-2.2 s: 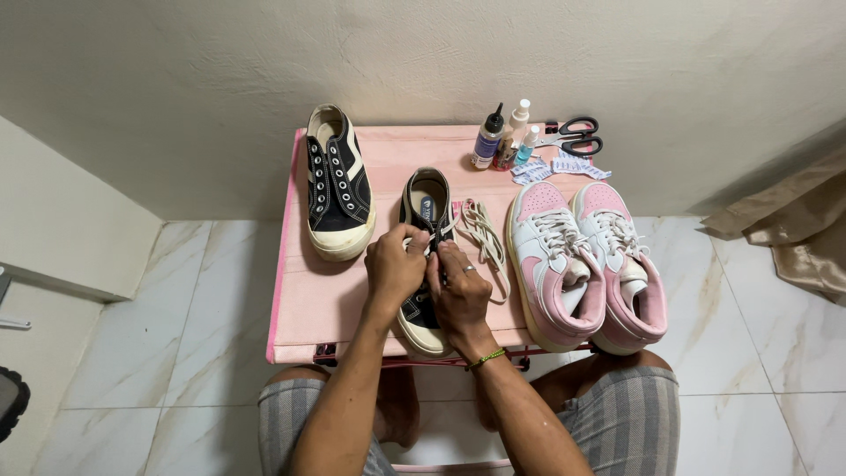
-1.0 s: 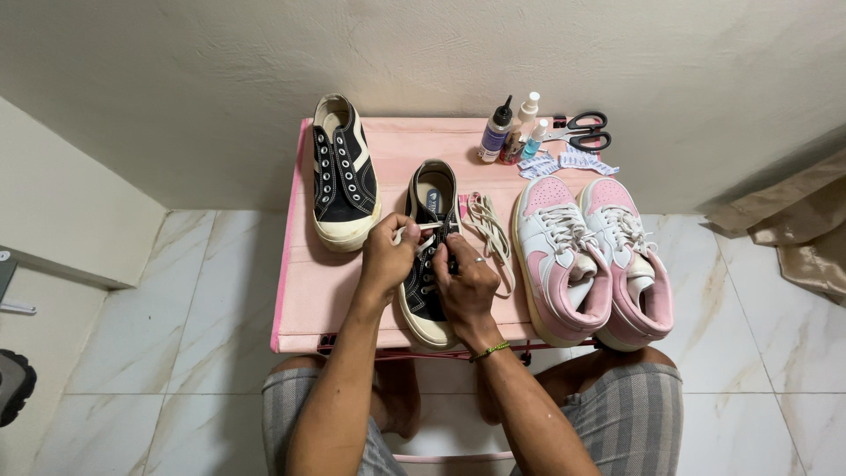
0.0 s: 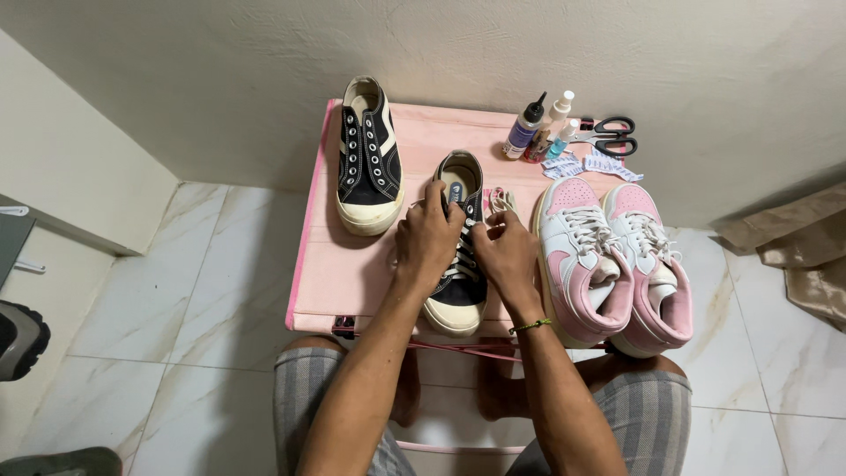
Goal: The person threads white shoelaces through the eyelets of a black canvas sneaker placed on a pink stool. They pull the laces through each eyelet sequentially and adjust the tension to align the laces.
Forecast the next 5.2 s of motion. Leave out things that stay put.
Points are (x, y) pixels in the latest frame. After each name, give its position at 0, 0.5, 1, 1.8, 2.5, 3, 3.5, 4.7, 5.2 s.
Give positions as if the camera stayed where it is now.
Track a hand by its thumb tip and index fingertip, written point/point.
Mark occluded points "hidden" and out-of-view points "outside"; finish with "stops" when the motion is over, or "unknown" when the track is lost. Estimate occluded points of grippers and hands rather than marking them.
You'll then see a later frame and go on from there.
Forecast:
left hand: (455, 209)/(445, 190) (455, 211)/(449, 195) (457, 222)/(445, 188) (449, 282)/(467, 235) (464, 212)/(458, 192) (448, 208)/(452, 200) (448, 209)/(451, 201) (459, 228)/(450, 199) (458, 241)/(450, 201)
right hand: (477, 223)/(489, 224) (464, 223)/(487, 214) (478, 234)/(494, 203) (461, 283)/(479, 225) (462, 217)/(497, 199) (460, 227)/(460, 214) (459, 234)/(463, 230) (471, 237)/(469, 233) (485, 239)/(477, 232)

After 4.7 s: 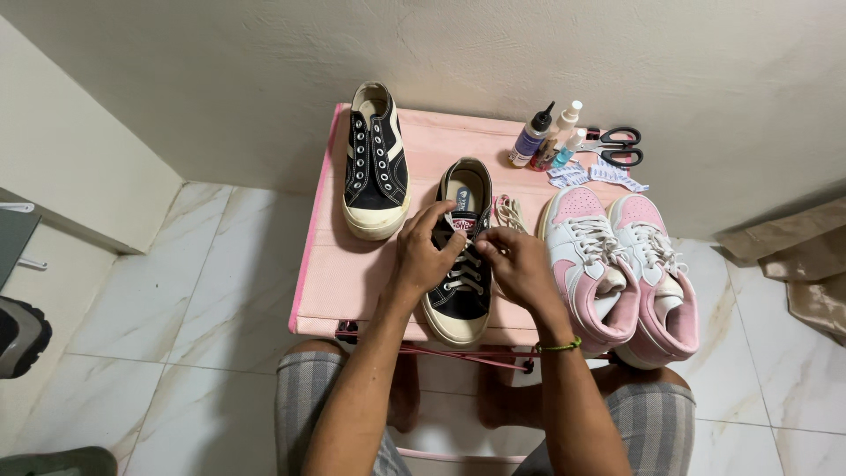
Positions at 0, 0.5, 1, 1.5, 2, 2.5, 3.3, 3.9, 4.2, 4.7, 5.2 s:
left hand: (464, 233)/(456, 204) (462, 247)/(455, 206) (464, 244)/(452, 207) (465, 243)/(456, 215) (461, 244)/(453, 217) (458, 243)/(450, 219) (465, 244)/(449, 252) (465, 247)/(426, 245) stops
right hand: (476, 243)/(473, 238) (490, 245)/(482, 238) (481, 241)/(493, 209) (474, 242)/(473, 230) (479, 242)/(480, 238) (487, 243)/(488, 238) (485, 240)/(480, 240) (501, 245)/(496, 245) (477, 245)/(479, 248) (479, 249)/(478, 252) (478, 252)/(477, 259)

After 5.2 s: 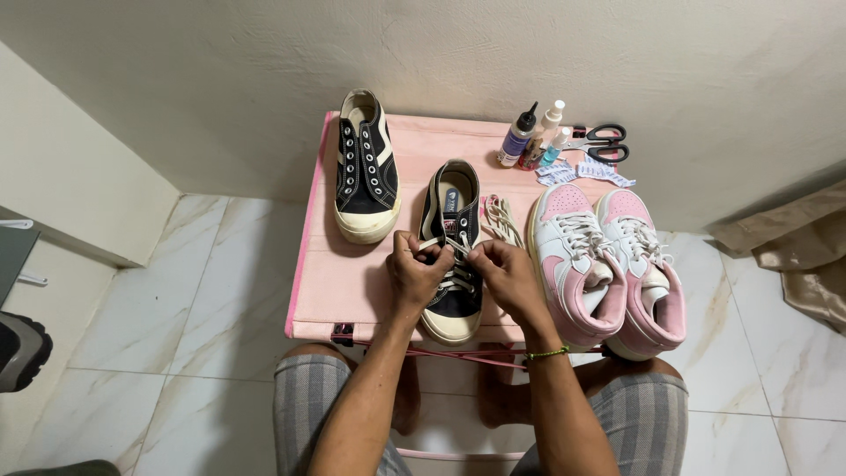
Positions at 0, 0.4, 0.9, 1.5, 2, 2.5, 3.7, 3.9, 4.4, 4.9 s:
left hand: (448, 250)/(418, 249) (443, 248)/(417, 248) (442, 249)/(436, 246) (459, 248)/(454, 235) (456, 249)/(463, 245) (463, 247)/(468, 252) (454, 238)/(453, 216) (457, 245)/(457, 236) stops
right hand: (469, 254)/(468, 260) (488, 251)/(488, 256) (520, 241)/(513, 248) (488, 234)/(501, 222) (478, 229)/(486, 220) (473, 225)/(482, 215) (461, 254)/(492, 221) (460, 252)/(472, 239) (458, 255)/(475, 262) (457, 260)/(476, 265)

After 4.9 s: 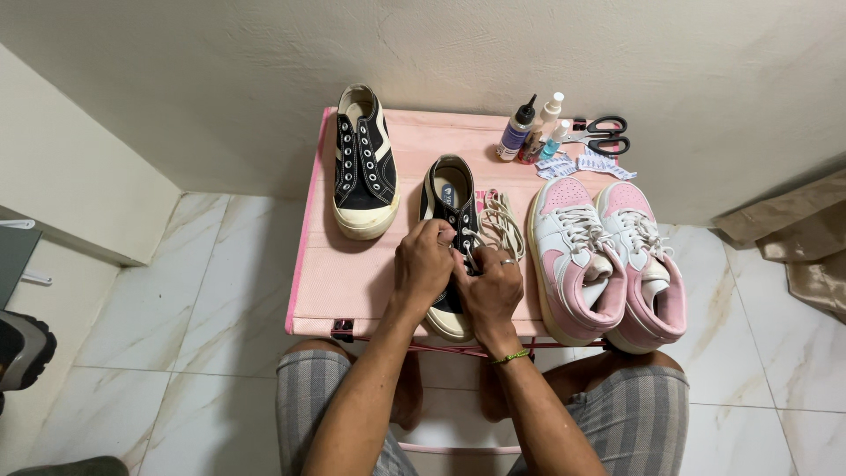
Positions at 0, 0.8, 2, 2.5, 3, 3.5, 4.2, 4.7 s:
left hand: (452, 229)/(450, 232) (453, 231)/(450, 226) (451, 233)/(448, 216) (452, 232)/(449, 233) (440, 237)/(438, 230) (448, 227)/(433, 219) (453, 234)/(448, 241) (445, 231)/(444, 243)

